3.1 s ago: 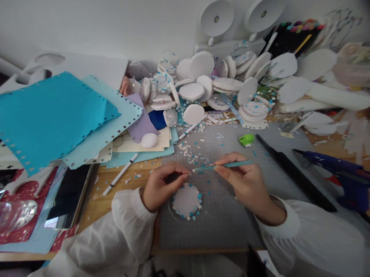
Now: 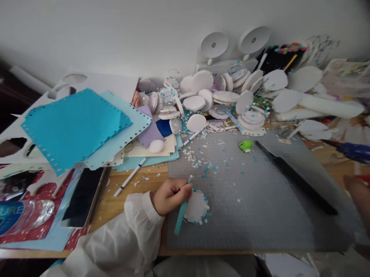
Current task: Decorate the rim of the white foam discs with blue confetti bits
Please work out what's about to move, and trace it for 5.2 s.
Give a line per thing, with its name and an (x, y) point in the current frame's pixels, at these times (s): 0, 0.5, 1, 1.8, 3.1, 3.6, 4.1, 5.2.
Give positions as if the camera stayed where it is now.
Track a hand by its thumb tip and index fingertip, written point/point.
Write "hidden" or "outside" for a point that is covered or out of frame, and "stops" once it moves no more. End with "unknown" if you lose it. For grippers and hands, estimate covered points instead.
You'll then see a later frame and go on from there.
teal tweezers: (183, 208) (183, 208) (183, 207) (183, 206) (182, 207) (182, 210) (182, 206) (239, 180)
blue hot glue gun: hidden (246, 164) (239, 170) (237, 171) (320, 163) (323, 167) (328, 173) (328, 173)
tiny white confetti bit: (191, 176) (192, 178) (193, 179) (193, 179) (194, 179) (193, 178) (184, 172) (208, 160)
left hand: (194, 186)/(185, 203) (194, 186)/(183, 203) (194, 189)/(181, 202) (195, 189)/(180, 201) (195, 190)/(180, 201) (196, 189)/(182, 202) (187, 178)/(186, 199) (192, 182)/(193, 185)

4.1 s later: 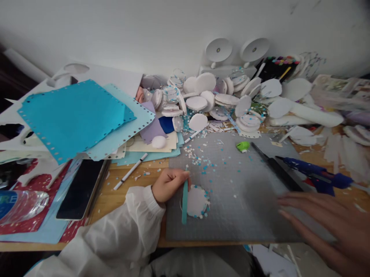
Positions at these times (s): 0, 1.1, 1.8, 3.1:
teal tweezers: (185, 198) (240, 174) (238, 183) (232, 178)
tiny white confetti bit: (187, 166) (211, 156) (205, 181) (204, 182)
left hand: (191, 171)/(188, 192) (195, 176)/(195, 180) (199, 180)/(197, 185) (199, 180)/(197, 185)
right hand: (289, 222)/(280, 207) (224, 166)/(229, 171) (221, 179)/(229, 179) (219, 174)/(226, 175)

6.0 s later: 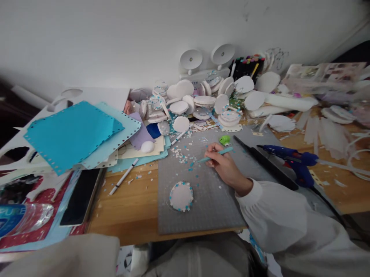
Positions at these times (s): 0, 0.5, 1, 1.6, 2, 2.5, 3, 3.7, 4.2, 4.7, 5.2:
teal tweezers: (216, 155) (216, 155) (221, 156) (196, 168) (198, 165) (201, 163) (198, 166) (199, 162) (198, 163) (202, 159) (201, 162)
right hand: (206, 153)/(210, 153) (206, 154)/(211, 154) (209, 153)/(213, 154) (186, 172)/(188, 173) (189, 168)/(192, 169) (192, 166)/(195, 166) (187, 168)/(190, 168) (193, 164)/(196, 164) (192, 166)/(194, 165) (196, 161)/(200, 161) (195, 163)/(200, 165)

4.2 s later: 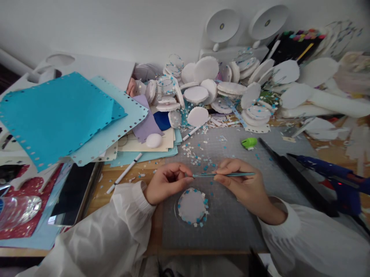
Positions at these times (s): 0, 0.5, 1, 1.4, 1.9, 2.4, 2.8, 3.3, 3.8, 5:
teal tweezers: (223, 175) (226, 168) (223, 171) (222, 171) (222, 171) (223, 171) (223, 171) (215, 198) (185, 202) (173, 195)
white foam disc with confetti rim: (193, 206) (193, 206) (193, 206) (193, 206) (193, 206) (193, 206) (193, 206) (193, 206) (193, 206) (238, 177)
tiny white confetti bit: (193, 176) (195, 178) (196, 180) (196, 181) (196, 181) (196, 178) (195, 178) (192, 171) (180, 164) (177, 159)
left hand: (195, 180)/(191, 178) (195, 181)/(192, 180) (197, 184)/(192, 183) (197, 185)/(192, 184) (197, 186)/(193, 185) (198, 185)/(197, 184) (196, 182)/(195, 184) (194, 181)/(194, 190) (186, 173)/(187, 188) (180, 166)/(180, 182)
right hand: (214, 177)/(218, 177) (218, 169)/(222, 170) (216, 171)/(220, 172) (215, 170)/(218, 172) (215, 170)/(219, 172) (216, 170)/(220, 173) (216, 171)/(220, 173) (212, 198)/(209, 199) (208, 204)/(199, 198) (259, 181)/(256, 183)

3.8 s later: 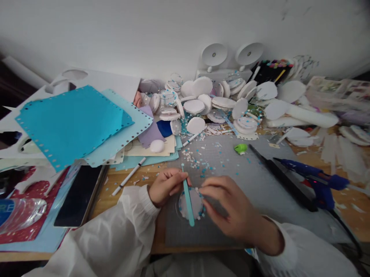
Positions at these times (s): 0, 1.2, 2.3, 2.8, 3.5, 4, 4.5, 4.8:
teal tweezers: (187, 198) (177, 192) (181, 202) stops
blue hot glue gun: (315, 177) (315, 177) (315, 177) (288, 171) (245, 161) (234, 166) stops
white foam disc with confetti rim: (191, 204) (232, 176) (202, 190) stops
tiny white confetti bit: (183, 165) (180, 161) (190, 172) (192, 176) stops
left hand: (188, 172)/(189, 187) (183, 166)/(183, 181) (193, 182)/(187, 196) (194, 185)/(188, 200) (194, 186)/(188, 200) stops
right hand: (208, 199)/(200, 193) (249, 179)/(248, 182) unknown

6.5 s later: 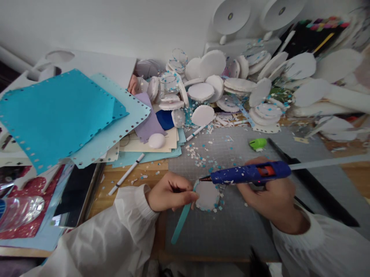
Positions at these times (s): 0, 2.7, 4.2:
teal tweezers: (184, 214) outside (248, 167)
blue hot glue gun: (253, 174) (360, 182) (360, 182)
tiny white confetti bit: (197, 181) hidden (216, 180)
left hand: (201, 196)/(191, 210) (230, 235)/(239, 266) (205, 191)/(206, 189)
right hand: (237, 173)/(245, 169) outside/(360, 276) (237, 170)/(236, 171)

